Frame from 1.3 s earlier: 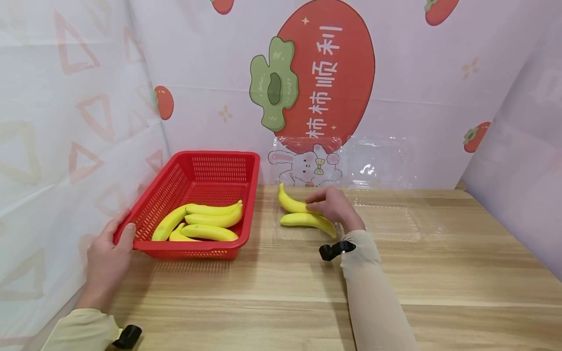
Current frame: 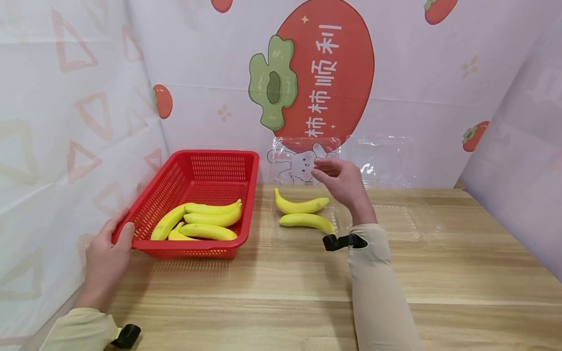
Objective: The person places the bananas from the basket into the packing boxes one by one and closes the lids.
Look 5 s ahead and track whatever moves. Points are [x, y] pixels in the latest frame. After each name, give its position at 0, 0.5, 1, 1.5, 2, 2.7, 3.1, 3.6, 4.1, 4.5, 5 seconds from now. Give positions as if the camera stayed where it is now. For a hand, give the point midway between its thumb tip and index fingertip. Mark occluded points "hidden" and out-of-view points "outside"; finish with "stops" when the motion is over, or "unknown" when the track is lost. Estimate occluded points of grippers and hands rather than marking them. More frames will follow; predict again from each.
right hand: [313, 168] [311, 170] [301, 170] [283, 175] [252, 184] [216, 207] [210, 214] [212, 210] [213, 211] [211, 212] [205, 223]

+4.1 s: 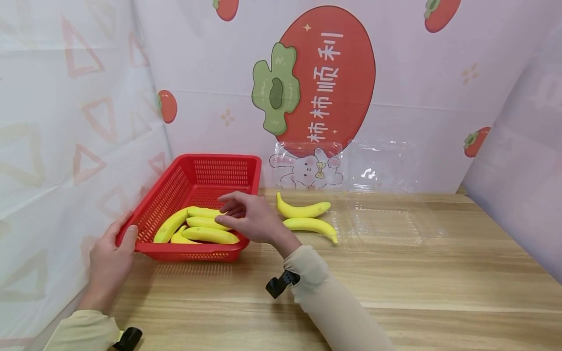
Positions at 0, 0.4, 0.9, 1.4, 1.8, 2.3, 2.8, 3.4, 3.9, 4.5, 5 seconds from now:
yellow banana: [212, 234] [212, 234] [212, 234] [212, 234] [203, 233] [201, 234] [202, 235] [200, 232] [197, 223] [200, 203] [204, 195]
right hand: [216, 213] [214, 215] [207, 226] [207, 235] [209, 240] [216, 241] [219, 242] [208, 242] [200, 228] [203, 208] [208, 199]

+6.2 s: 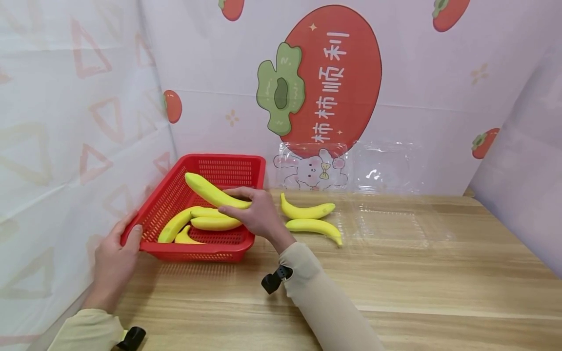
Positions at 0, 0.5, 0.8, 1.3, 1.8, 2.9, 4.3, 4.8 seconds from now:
yellow banana: [217, 197] [220, 198] [220, 199] [230, 198] [247, 194] [305, 185] [324, 184] [320, 198]
right hand: [219, 200] [221, 201] [222, 202] [232, 200] [248, 196] [305, 186] [325, 187] [321, 201]

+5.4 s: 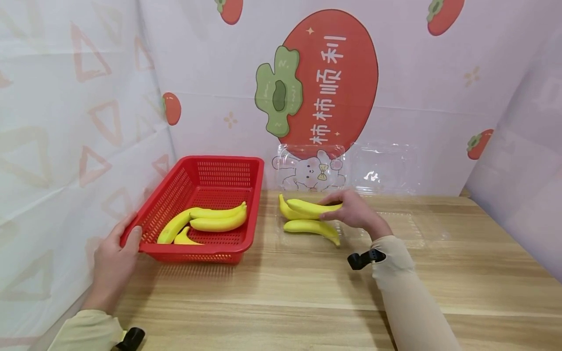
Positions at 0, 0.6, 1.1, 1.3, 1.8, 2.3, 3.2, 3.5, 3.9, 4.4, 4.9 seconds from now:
right hand: [318, 214] [319, 215] [318, 213] [319, 212] [318, 203] [321, 194] [318, 197] [313, 199] [306, 202] [293, 202] [281, 202]

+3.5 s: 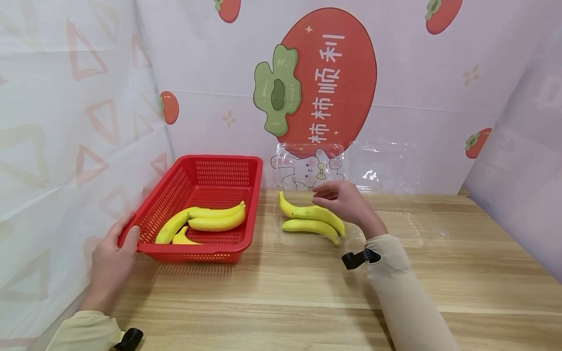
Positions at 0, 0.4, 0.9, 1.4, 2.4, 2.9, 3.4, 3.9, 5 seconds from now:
right hand: [312, 198] [305, 201] [292, 202] [279, 201] [263, 204] [254, 207] [245, 208] [232, 208] [209, 217]

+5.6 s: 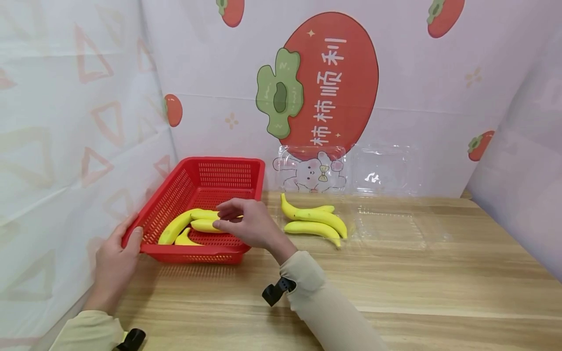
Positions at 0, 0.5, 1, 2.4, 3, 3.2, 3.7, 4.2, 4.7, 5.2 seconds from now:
yellow banana: [187, 242] [187, 242] [187, 242] [187, 242] [191, 242] [192, 243] [195, 241] [194, 234] [197, 210] [204, 197]
right hand: [212, 220] [209, 232] [208, 242] [212, 253] [205, 248] [204, 248] [200, 240] [201, 224] [209, 205] [218, 193]

